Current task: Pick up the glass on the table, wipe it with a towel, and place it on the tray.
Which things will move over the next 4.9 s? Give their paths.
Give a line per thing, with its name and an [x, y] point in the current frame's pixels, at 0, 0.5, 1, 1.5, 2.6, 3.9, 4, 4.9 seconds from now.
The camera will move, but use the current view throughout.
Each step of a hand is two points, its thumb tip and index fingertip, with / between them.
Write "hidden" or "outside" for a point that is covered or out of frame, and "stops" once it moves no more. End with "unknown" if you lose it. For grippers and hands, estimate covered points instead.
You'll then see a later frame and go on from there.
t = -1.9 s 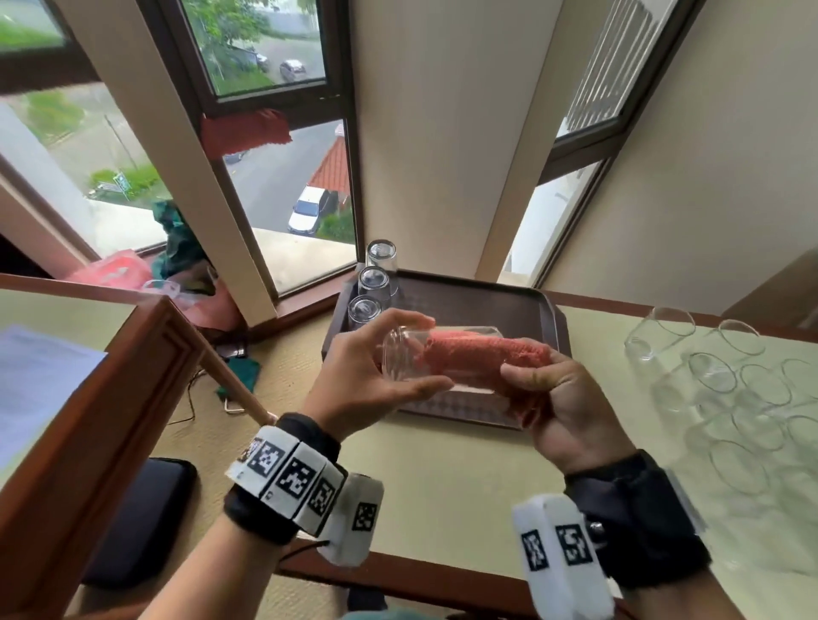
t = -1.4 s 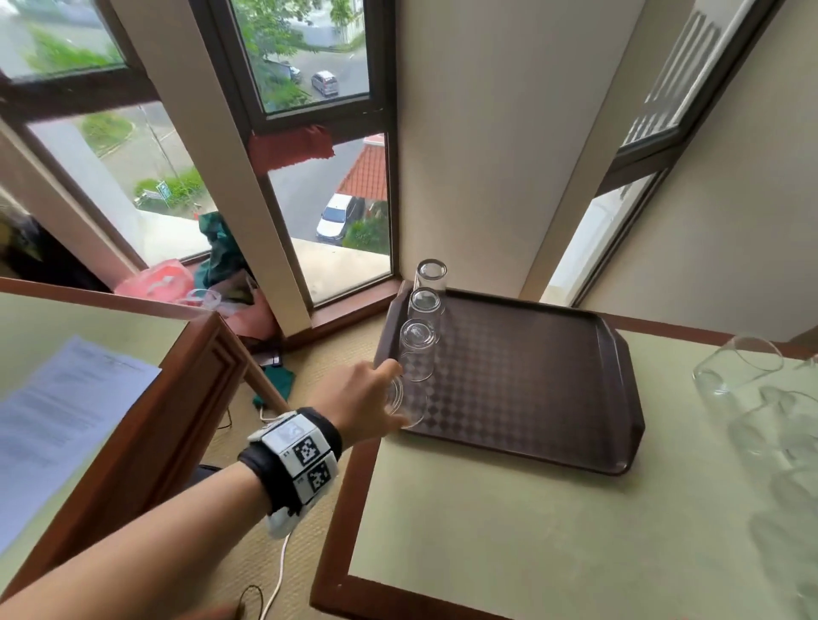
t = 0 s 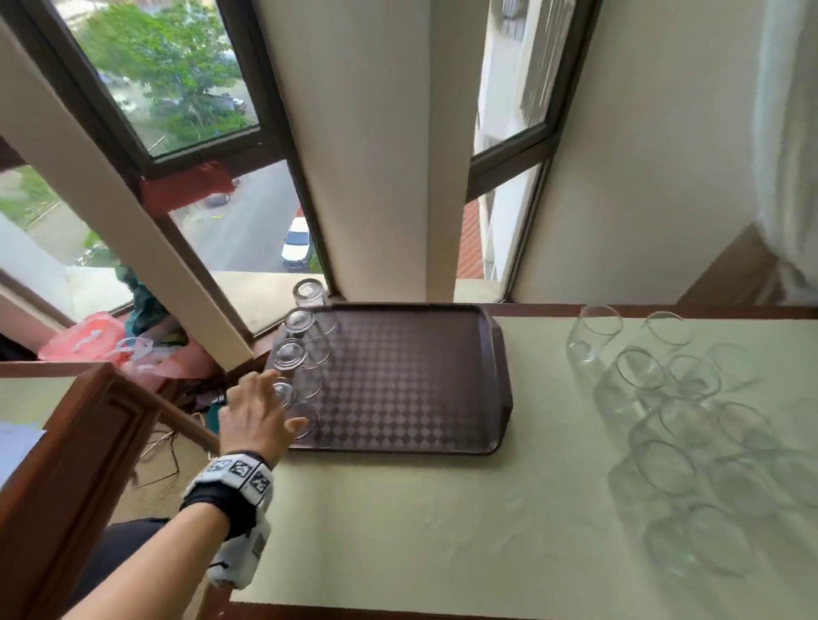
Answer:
clear drinking glass: [652, 476] [652, 476] hidden hidden [558, 296] [638, 304] [643, 297] [632, 284]
red-orange towel: hidden hidden hidden hidden [616, 280] [670, 292] stops

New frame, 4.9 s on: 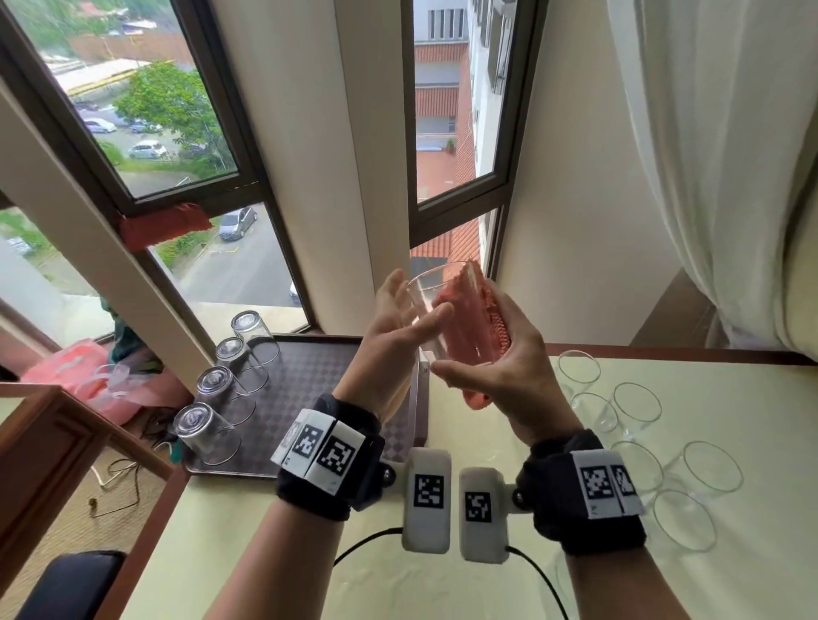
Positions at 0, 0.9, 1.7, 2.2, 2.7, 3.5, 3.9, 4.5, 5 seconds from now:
clear drinking glass: [455, 320] [444, 319] [447, 327] [443, 316] [449, 317] [440, 324] [439, 326] [423, 320] [401, 325]
red-orange towel: [478, 330] [469, 338] [469, 341] [474, 344] [478, 351] [474, 339] [470, 325] [456, 333] [427, 338]
left hand: [458, 314]/[409, 272] [467, 300]/[437, 263] [458, 306]/[434, 281] [455, 299]/[443, 277] [451, 294]/[451, 271] [453, 311]/[475, 283] [451, 313]/[463, 302] [443, 302]/[463, 299] [412, 311]/[379, 271]
right hand: [433, 369]/[461, 279] [426, 376]/[446, 283] [427, 379]/[454, 286] [433, 374]/[441, 278] [445, 371]/[446, 286] [423, 382]/[452, 276] [414, 375]/[455, 273] [405, 377]/[428, 279] [373, 382]/[406, 283]

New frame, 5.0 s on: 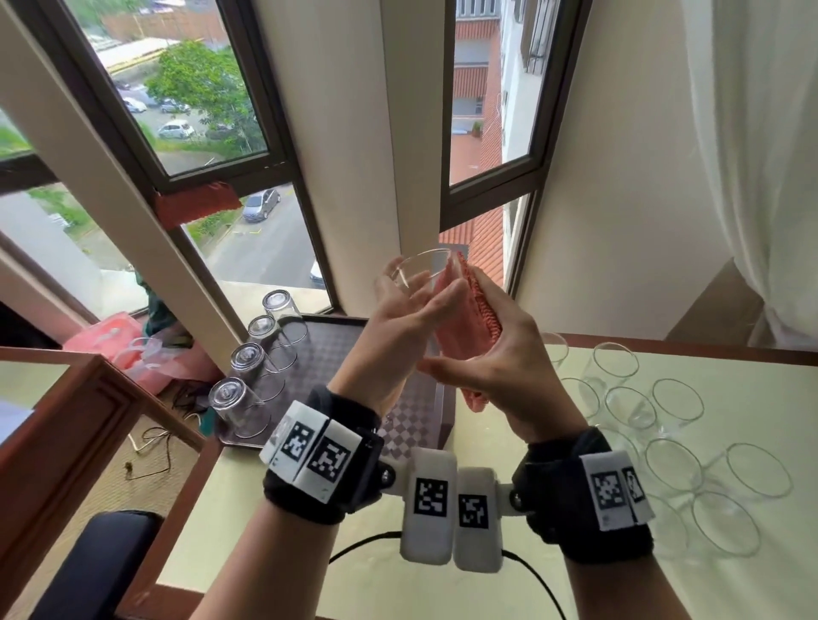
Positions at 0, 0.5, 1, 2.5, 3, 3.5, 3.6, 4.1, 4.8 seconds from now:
clear drinking glass: [444, 308] [441, 310] [447, 313] [450, 298] [469, 310] [448, 310] [462, 323] [485, 332] [507, 331]
red-orange towel: [472, 322] [472, 311] [477, 307] [506, 322] [516, 317] [511, 324] [507, 329] [513, 359] [544, 342]
left hand: [458, 293]/[419, 253] [467, 308]/[463, 279] [466, 304]/[484, 300] [473, 326]/[422, 270] [483, 338]/[441, 279] [462, 333]/[422, 279] [466, 348]/[436, 285] [502, 364]/[453, 306] [539, 375]/[501, 316]
right hand: [417, 365]/[448, 265] [411, 372]/[459, 260] [419, 362]/[464, 259] [503, 346]/[505, 273] [513, 353]/[512, 271] [507, 364]/[502, 275] [500, 366]/[502, 281] [515, 364]/[511, 313] [575, 311]/[536, 293]

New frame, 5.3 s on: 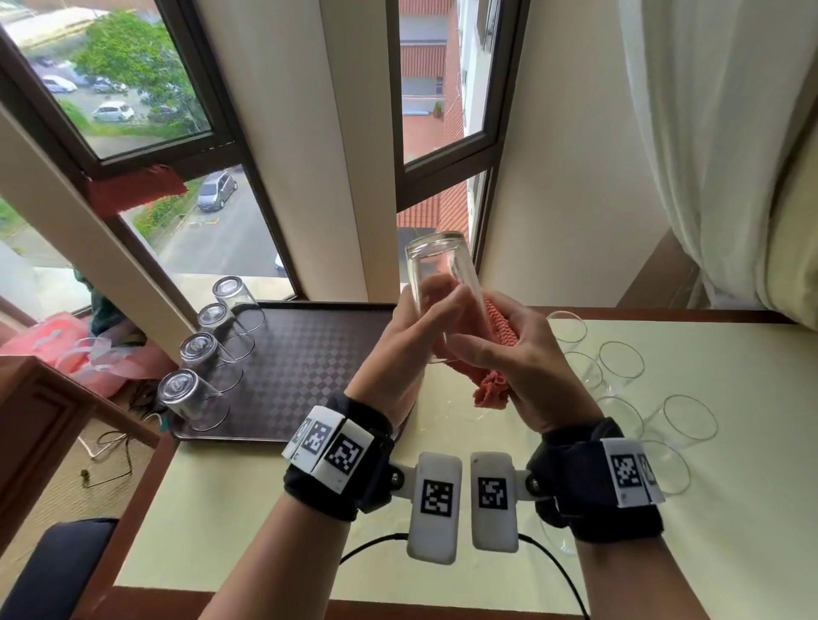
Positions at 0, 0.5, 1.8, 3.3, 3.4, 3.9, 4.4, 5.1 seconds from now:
clear drinking glass: [447, 294] [426, 354] [402, 315] [428, 317] [425, 316] [435, 328] [443, 329] [447, 330]
red-orange towel: [487, 346] [474, 365] [449, 329] [452, 321] [448, 320] [456, 333] stops
left hand: [478, 295]/[460, 282] [420, 361]/[432, 287] [404, 319]/[394, 298] [422, 310]/[427, 310] [407, 308]/[420, 310] [435, 330]/[423, 320] [440, 354]/[420, 304] [452, 373]/[429, 301]
right hand: [454, 340]/[448, 295] [453, 395]/[444, 332] [475, 356]/[442, 310] [448, 350]/[458, 298] [463, 351]/[469, 294] [452, 353]/[448, 322] [442, 361]/[447, 319] [481, 371]/[454, 321]

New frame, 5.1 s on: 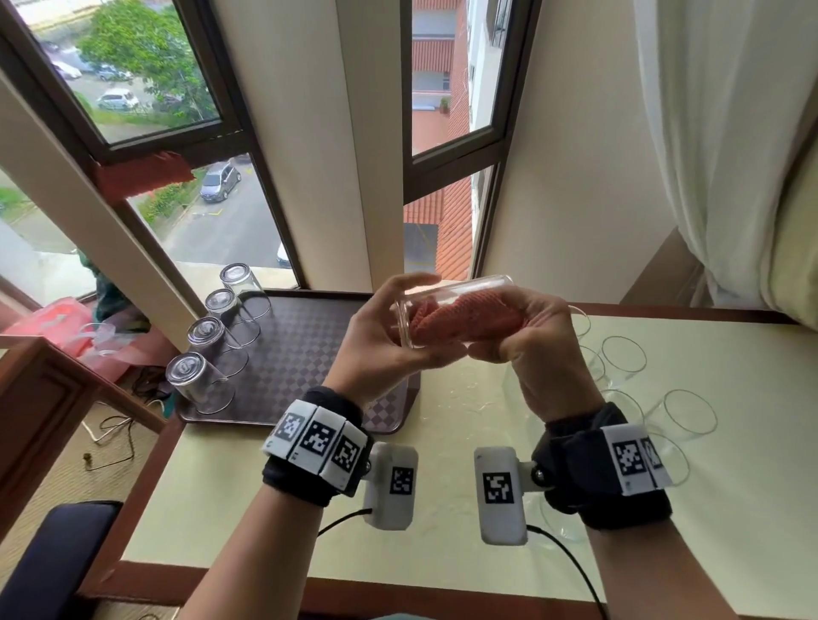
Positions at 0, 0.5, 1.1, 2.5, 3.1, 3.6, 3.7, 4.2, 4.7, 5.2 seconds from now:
clear drinking glass: [456, 314] [455, 312] [457, 308] [527, 330] [542, 309] [542, 307] [548, 310] [557, 301] [568, 312] [566, 326]
red-orange towel: [467, 318] [466, 314] [468, 314] [538, 334] [554, 315] [556, 314] [559, 315] [562, 307] [576, 317] [576, 332]
left hand: [461, 356]/[439, 286] [467, 353]/[441, 284] [466, 351]/[447, 282] [543, 366]/[520, 302] [563, 343]/[528, 276] [557, 345]/[527, 280] [559, 352]/[533, 280] [571, 339]/[545, 267] [585, 349]/[552, 278] [576, 366]/[546, 291]
right hand: [489, 356]/[463, 307] [460, 329]/[460, 301] [486, 346]/[464, 301] [539, 363]/[526, 327] [555, 336]/[544, 302] [564, 338]/[549, 304] [560, 337]/[556, 302] [555, 309]/[562, 285] [586, 335]/[564, 300] [579, 353]/[562, 314]

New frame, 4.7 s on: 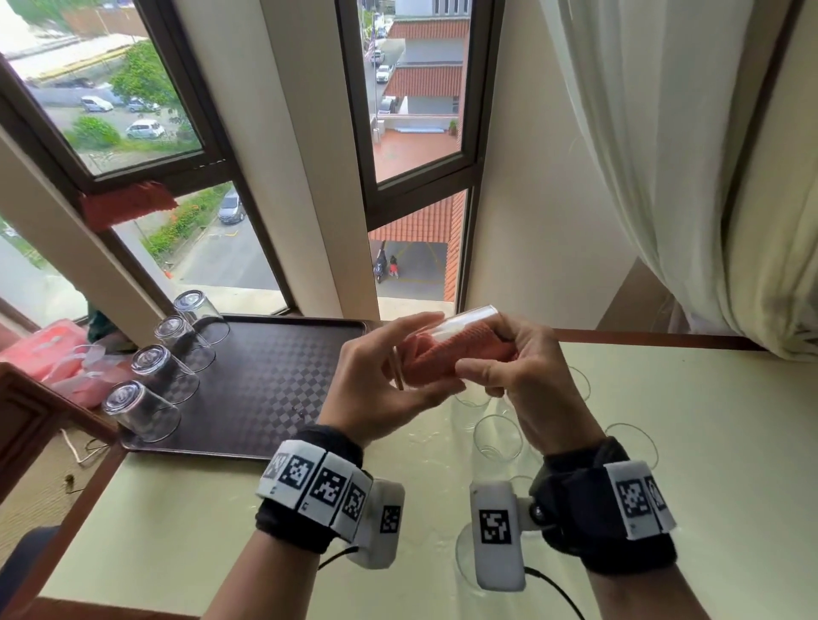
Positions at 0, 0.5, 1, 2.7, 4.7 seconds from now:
clear drinking glass: [451, 349] [448, 364] [419, 383] hidden [243, 318]
red-orange towel: [460, 354] [459, 371] [430, 386] hidden hidden
left hand: [462, 389]/[440, 313] [450, 407]/[433, 327] [426, 428]/[409, 343] unknown
right hand: [464, 374]/[454, 336] [456, 393]/[450, 350] [430, 408]/[425, 371] unknown

